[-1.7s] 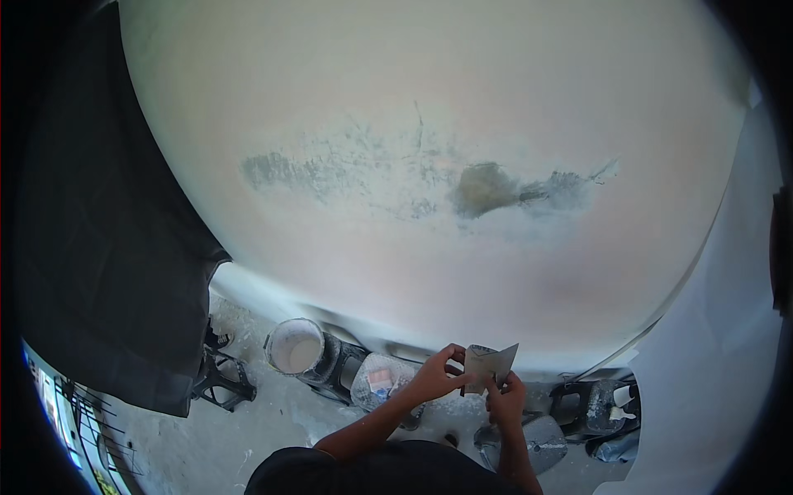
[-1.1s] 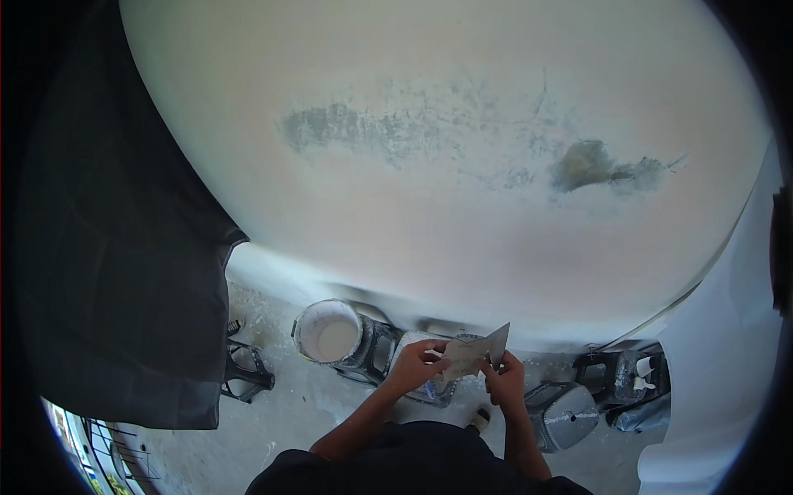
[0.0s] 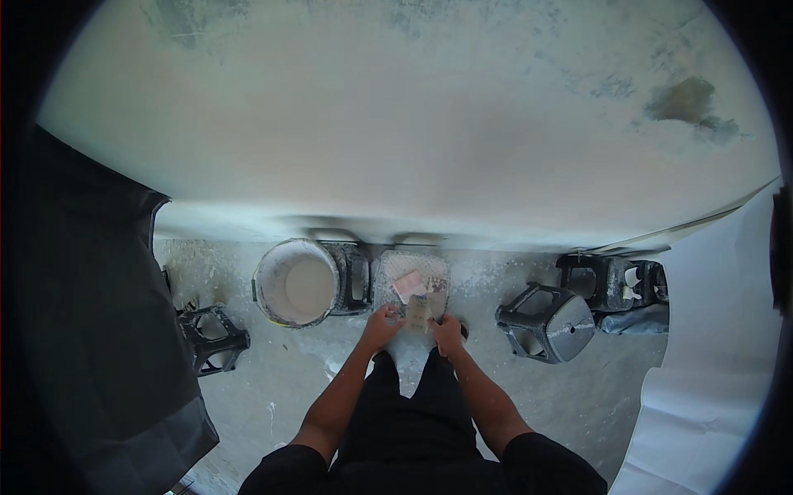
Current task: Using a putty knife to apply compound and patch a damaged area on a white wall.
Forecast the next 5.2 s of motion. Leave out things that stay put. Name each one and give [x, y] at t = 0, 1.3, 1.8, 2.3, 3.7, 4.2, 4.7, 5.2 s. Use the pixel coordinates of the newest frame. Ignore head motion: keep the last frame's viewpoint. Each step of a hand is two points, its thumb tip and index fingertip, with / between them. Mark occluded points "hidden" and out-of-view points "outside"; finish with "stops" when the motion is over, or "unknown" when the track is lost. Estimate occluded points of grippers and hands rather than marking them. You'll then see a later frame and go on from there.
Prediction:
metal putty knife with orange handle: [437, 303] [543, 299] [594, 382] [620, 360] [717, 148] [712, 141] [713, 137] [719, 139]
small worn piece of sandpaper: [418, 313] [460, 400] [460, 400] hidden hidden hidden hidden hidden
left hand: [401, 321]/[394, 307] [473, 318]/[479, 301] unknown
right hand: [426, 320]/[432, 324] [495, 329]/[497, 317] [529, 393]/[540, 381] [580, 375]/[599, 340] [709, 161]/[721, 145] [698, 144]/[718, 132] [699, 146]/[721, 132] [706, 144]/[728, 133]

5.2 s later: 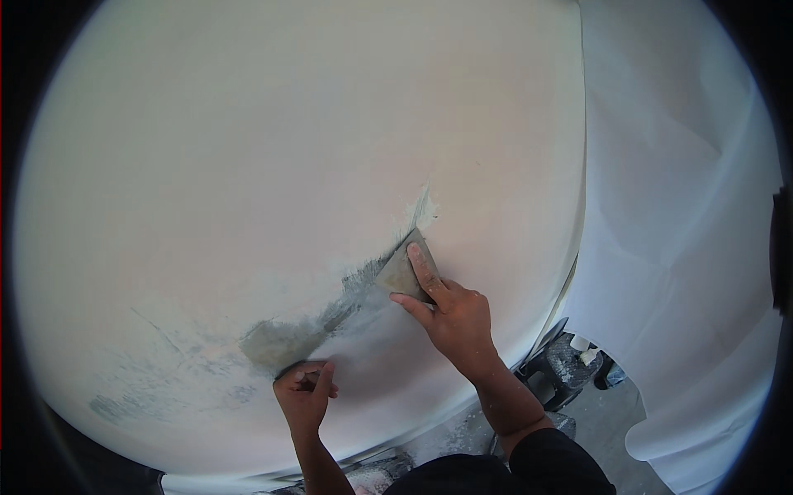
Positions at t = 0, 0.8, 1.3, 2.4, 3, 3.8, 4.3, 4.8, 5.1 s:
metal putty knife with orange handle: [408, 270] [402, 274] [403, 272] [410, 252] [409, 250] [416, 330] [378, 331] [373, 327] [377, 320]
left hand: [328, 366]/[327, 368] [327, 365]/[326, 368] [327, 366]/[326, 369] [328, 364]/[326, 368] [329, 366]/[327, 370] [328, 371]/[328, 372] [296, 391]/[294, 396] [289, 389]/[287, 395] [288, 390]/[287, 397]
right hand: [394, 301]/[413, 244] [388, 306]/[408, 251] [389, 301]/[413, 249] [396, 286]/[420, 229] [399, 283]/[419, 228] [402, 359]/[416, 314] [369, 359]/[380, 319] [361, 354]/[372, 315] [363, 354]/[379, 312]

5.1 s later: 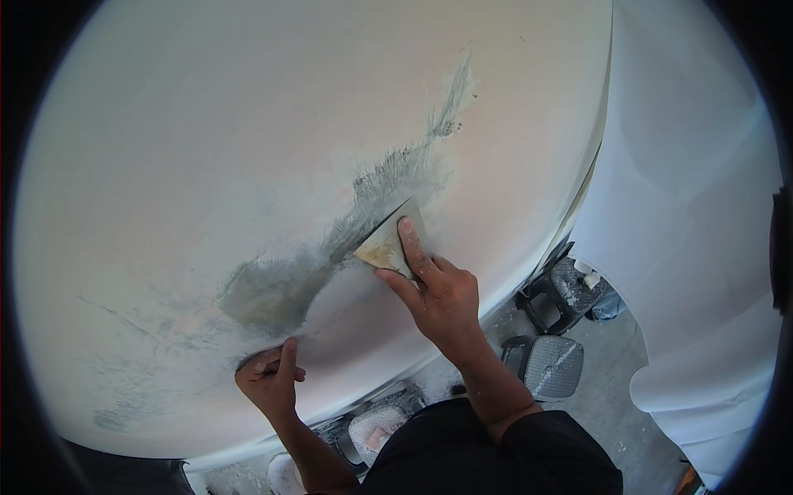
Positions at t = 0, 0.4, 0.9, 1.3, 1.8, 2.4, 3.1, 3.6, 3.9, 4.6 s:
metal putty knife with orange handle: [392, 243] [372, 281] [391, 270] [392, 260] [391, 250] [386, 250] [395, 260] [391, 260] [386, 264] [381, 261]
right hand: [378, 288]/[395, 233] [367, 315]/[380, 260] [384, 299]/[390, 253] [382, 289]/[388, 248] [376, 278]/[385, 235] [376, 284]/[382, 241] [382, 291]/[387, 251] [375, 289]/[381, 249] [375, 294]/[379, 251] [367, 312]/[365, 266]

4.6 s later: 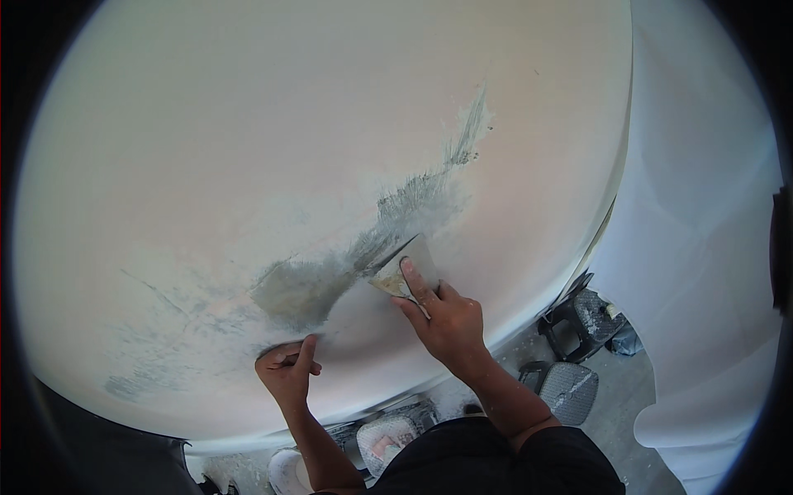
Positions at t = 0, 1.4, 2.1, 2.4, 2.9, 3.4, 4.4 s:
metal putty knife with orange handle: [404, 271] [497, 332] [439, 257] [438, 251] [441, 236] [440, 226] [471, 231]
right hand: [387, 317]/[388, 274] [501, 349]/[498, 359] [439, 291]/[469, 284] [435, 280]/[469, 272] [443, 276]/[476, 271] [446, 269]/[481, 275] [489, 265]/[497, 269]

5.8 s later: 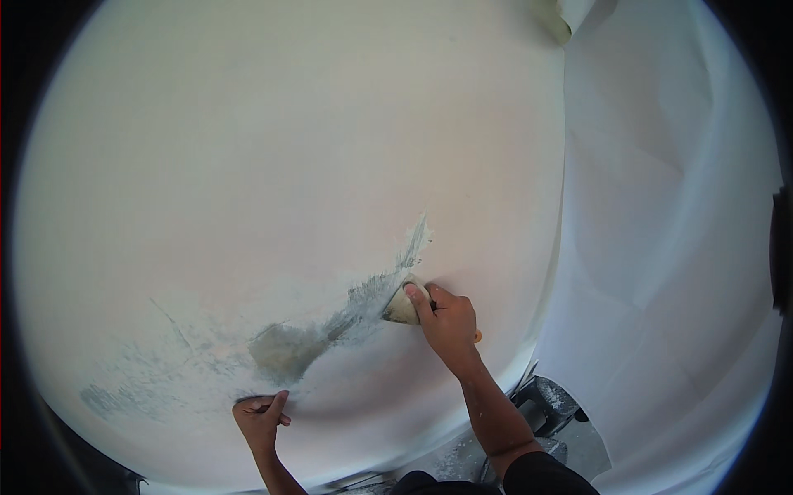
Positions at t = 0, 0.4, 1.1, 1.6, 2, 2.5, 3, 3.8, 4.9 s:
right hand: [408, 291]/[424, 312] [405, 293]/[426, 313] [402, 297]/[421, 308] [405, 292]/[431, 312] [407, 291]/[431, 314] [404, 295]/[430, 318] [404, 293]/[431, 317] [409, 290]/[435, 309] [420, 275]/[444, 301]

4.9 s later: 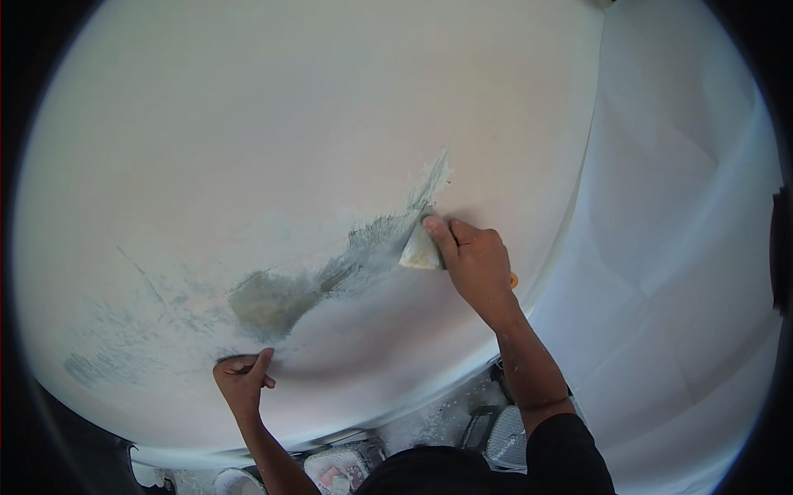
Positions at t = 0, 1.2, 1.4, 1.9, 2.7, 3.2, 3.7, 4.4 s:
metal putty knife with orange handle: [423, 246] [415, 259] [416, 253] [410, 262] [464, 317] [460, 406] [450, 392] [421, 265]
right hand: [428, 223]/[451, 255] [410, 245]/[438, 265] [411, 244]/[438, 265] [415, 240]/[438, 263] [464, 304]/[460, 327] [460, 425]/[457, 429] [460, 415]/[456, 421] [417, 297]/[436, 250]

